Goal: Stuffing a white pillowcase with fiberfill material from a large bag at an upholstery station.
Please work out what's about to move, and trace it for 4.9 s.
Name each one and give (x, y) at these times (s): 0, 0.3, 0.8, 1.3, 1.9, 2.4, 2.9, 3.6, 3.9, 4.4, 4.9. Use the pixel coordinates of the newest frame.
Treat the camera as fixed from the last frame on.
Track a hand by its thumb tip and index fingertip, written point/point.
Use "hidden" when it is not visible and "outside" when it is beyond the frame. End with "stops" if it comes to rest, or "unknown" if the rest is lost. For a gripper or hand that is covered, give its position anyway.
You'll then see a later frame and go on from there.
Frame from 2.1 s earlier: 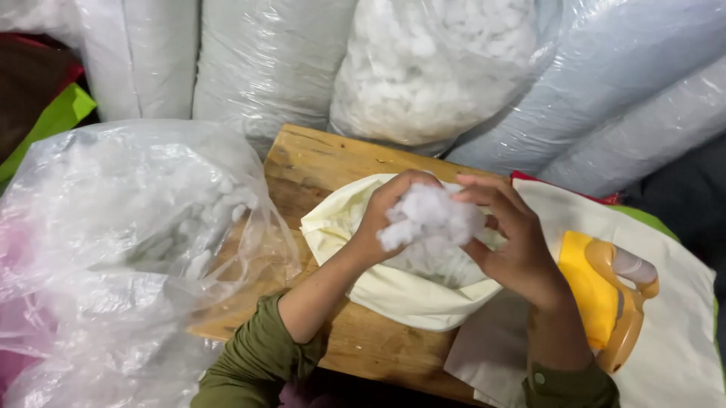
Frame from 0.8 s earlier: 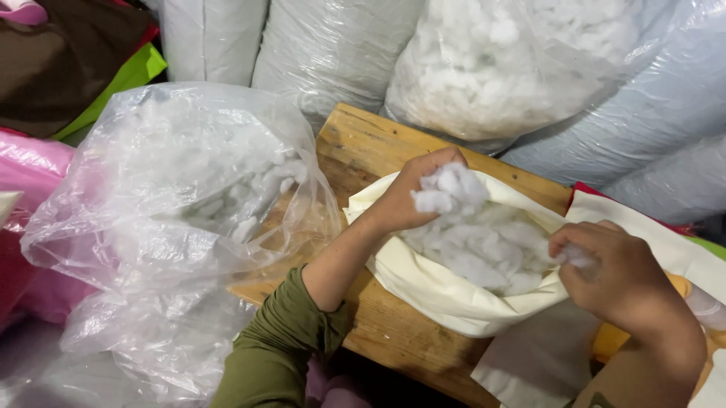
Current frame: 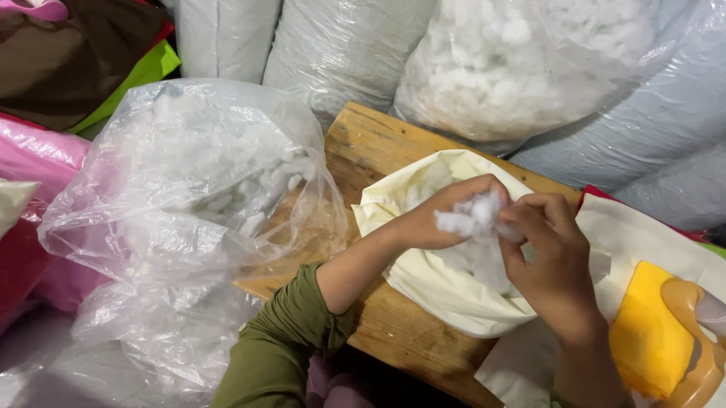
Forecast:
small clump of white fiberfill: (476, 218) (441, 170) (449, 178) (459, 182) (463, 204) (443, 173) (469, 224) (478, 231) (436, 167) (452, 194) (454, 208)
left hand: (489, 226)/(502, 212) (455, 170)/(451, 166) (470, 178)/(471, 168) (478, 184)/(481, 178) (489, 203)/(480, 214) (470, 177)/(474, 160) (484, 237)/(499, 222) (478, 222)/(508, 216) (465, 176)/(464, 134) (468, 205)/(470, 177) (483, 227)/(497, 204)
right hand: (516, 233)/(502, 219) (543, 251)/(523, 245) (475, 238)/(464, 220) (470, 241)/(470, 240) (515, 229)/(504, 228) (520, 223)/(516, 215) (519, 223)/(506, 224) (537, 253)/(525, 246) (564, 270)/(556, 262) (489, 236)/(502, 204) (516, 228)/(509, 229)

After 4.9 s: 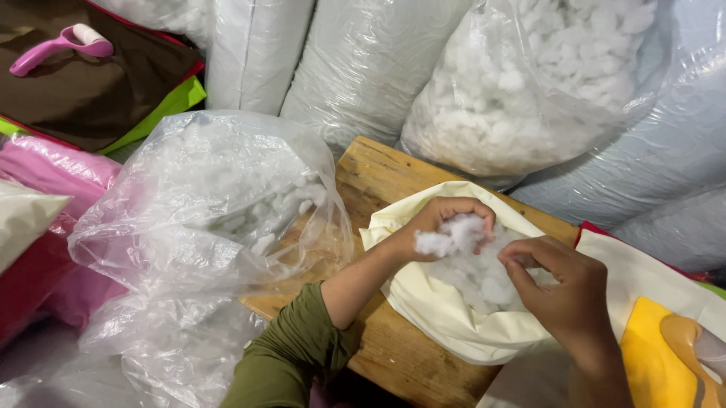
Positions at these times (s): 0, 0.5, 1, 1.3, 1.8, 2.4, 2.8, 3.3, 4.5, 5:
small clump of white fiberfill: (454, 236) (440, 209) (463, 237) (447, 221) (421, 194) (473, 252) (537, 238) (499, 262) (480, 248) hidden
left hand: (481, 254)/(493, 233) (484, 206)/(481, 198) (494, 233)/(473, 234) (476, 211)/(473, 224) (441, 179)/(452, 178) (473, 256)/(475, 227) (477, 223)/(463, 181) (484, 260)/(516, 230) (474, 261)/(469, 239) (448, 266)/(453, 251)
right hand: (512, 257)/(505, 257) (476, 265)/(472, 262) (486, 252)/(487, 249) (472, 268)/(486, 241) (516, 266)/(504, 264) (481, 256)/(471, 244) (523, 243)/(548, 230) (499, 263)/(492, 251) (497, 279)/(493, 236) (482, 288)/(470, 265)

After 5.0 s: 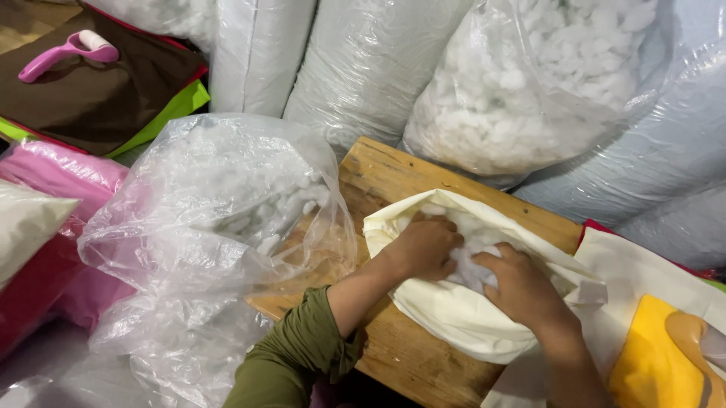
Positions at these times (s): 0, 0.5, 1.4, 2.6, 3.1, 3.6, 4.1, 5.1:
large handful of white fiberfill: hidden hidden hidden hidden hidden (279, 219) (305, 215) (619, 252)
open clear plastic bag of fiberfill: (221, 207) (221, 207) (221, 207) (204, 211) (195, 196) (204, 201) (211, 208) (230, 204)
left hand: (452, 264)/(457, 250) (447, 200)/(445, 188) (433, 197)/(429, 186) (164, 188)/(172, 165) (223, 226)/(235, 214) (274, 254)/(265, 176) (305, 266)/(292, 181) (481, 271)/(496, 187)
right hand: (487, 287)/(474, 263) (581, 275)/(568, 257) (494, 272)/(495, 232) (274, 252)/(276, 245) (222, 226)/(238, 198) (283, 216)/(281, 213) (321, 215)/(311, 201) (598, 267)/(605, 250)

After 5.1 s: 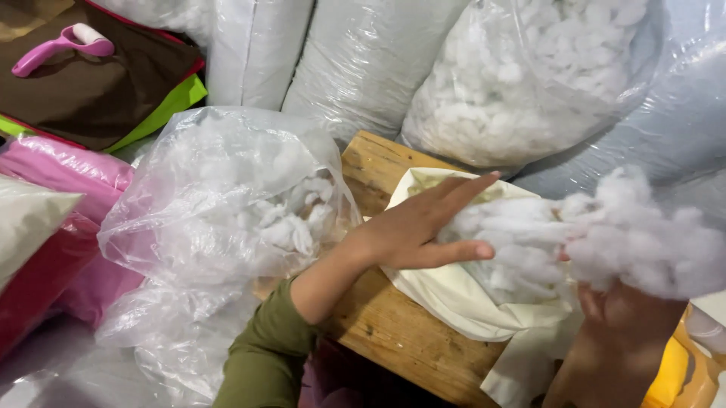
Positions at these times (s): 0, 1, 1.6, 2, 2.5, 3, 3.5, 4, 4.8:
large handful of white fiberfill: (613, 236) (554, 195) (529, 213) (479, 179) (526, 214) (515, 198) (502, 189) (544, 204) (479, 184)
left hand: (486, 254)/(498, 176) (540, 205)/(550, 188) (530, 206)/(539, 192) (481, 162)/(495, 173) (521, 217)/(534, 212) (510, 197)/(506, 195) (512, 182)/(516, 169) (549, 214)/(563, 209) (496, 170)/(476, 175)
right hand: (593, 251)/(600, 234) (551, 224)/(596, 199) (559, 256)/(575, 271) (550, 257)/(565, 267) (533, 250)/(553, 214) (561, 243)/(578, 241) (508, 233)/(511, 226) (543, 246)/(567, 212) (527, 235)/(528, 229)

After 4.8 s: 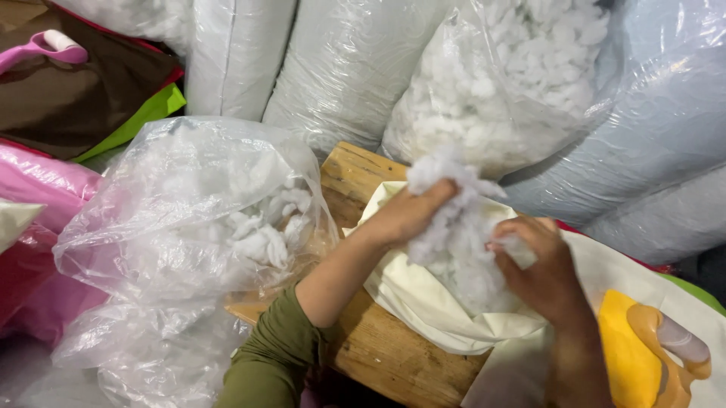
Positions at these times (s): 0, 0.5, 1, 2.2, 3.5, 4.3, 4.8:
large handful of white fiberfill: (448, 198) (455, 232) (409, 191) (435, 208) (451, 213) (461, 236) (448, 216)
left hand: (462, 185)/(447, 189) (456, 215)/(462, 213) (408, 170)/(422, 188) (439, 199)/(438, 197) (458, 214)/(461, 199) (469, 233)/(477, 227) (455, 215)/(461, 205)
right hand: (496, 249)/(497, 242) (455, 286)/(492, 210) (518, 251)/(517, 242) (473, 252)/(471, 226) (512, 269)/(489, 239) (472, 237)/(476, 231) (481, 253)/(481, 229)

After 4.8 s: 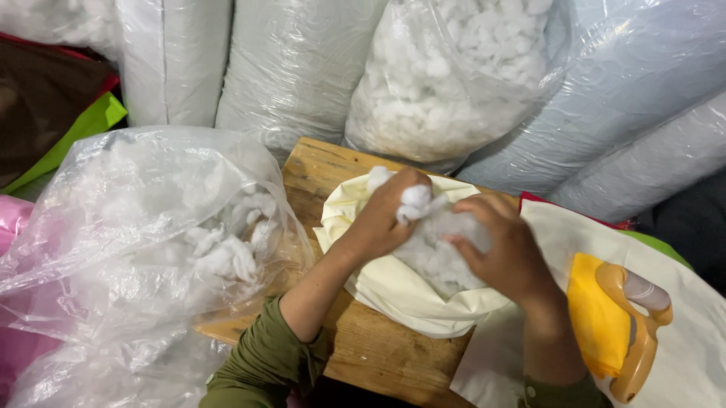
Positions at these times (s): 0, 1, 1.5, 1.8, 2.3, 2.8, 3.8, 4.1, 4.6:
cream-white pillowcase: (414, 258) (414, 258) (414, 258) (414, 258) (414, 258) (414, 258) (437, 262) (437, 276) (445, 253)
large handful of white fiberfill: (417, 204) (428, 236) hidden hidden hidden hidden hidden hidden hidden
left hand: (424, 202)/(430, 191) (414, 249)/(428, 221) (403, 256)/(423, 229) (369, 241)/(371, 224) (393, 268)/(408, 238) (425, 261)/(439, 191) (330, 209)/(338, 196) (333, 214)/(344, 191) (317, 173)/(308, 147)
right hand: (455, 236)/(453, 212) (430, 262)/(433, 249) (427, 257)/(415, 240) (448, 281)/(449, 271) (431, 279)/(423, 248) (432, 250)/(435, 221) (531, 248)/(528, 229) (567, 248)/(562, 250) (616, 237)/(634, 238)

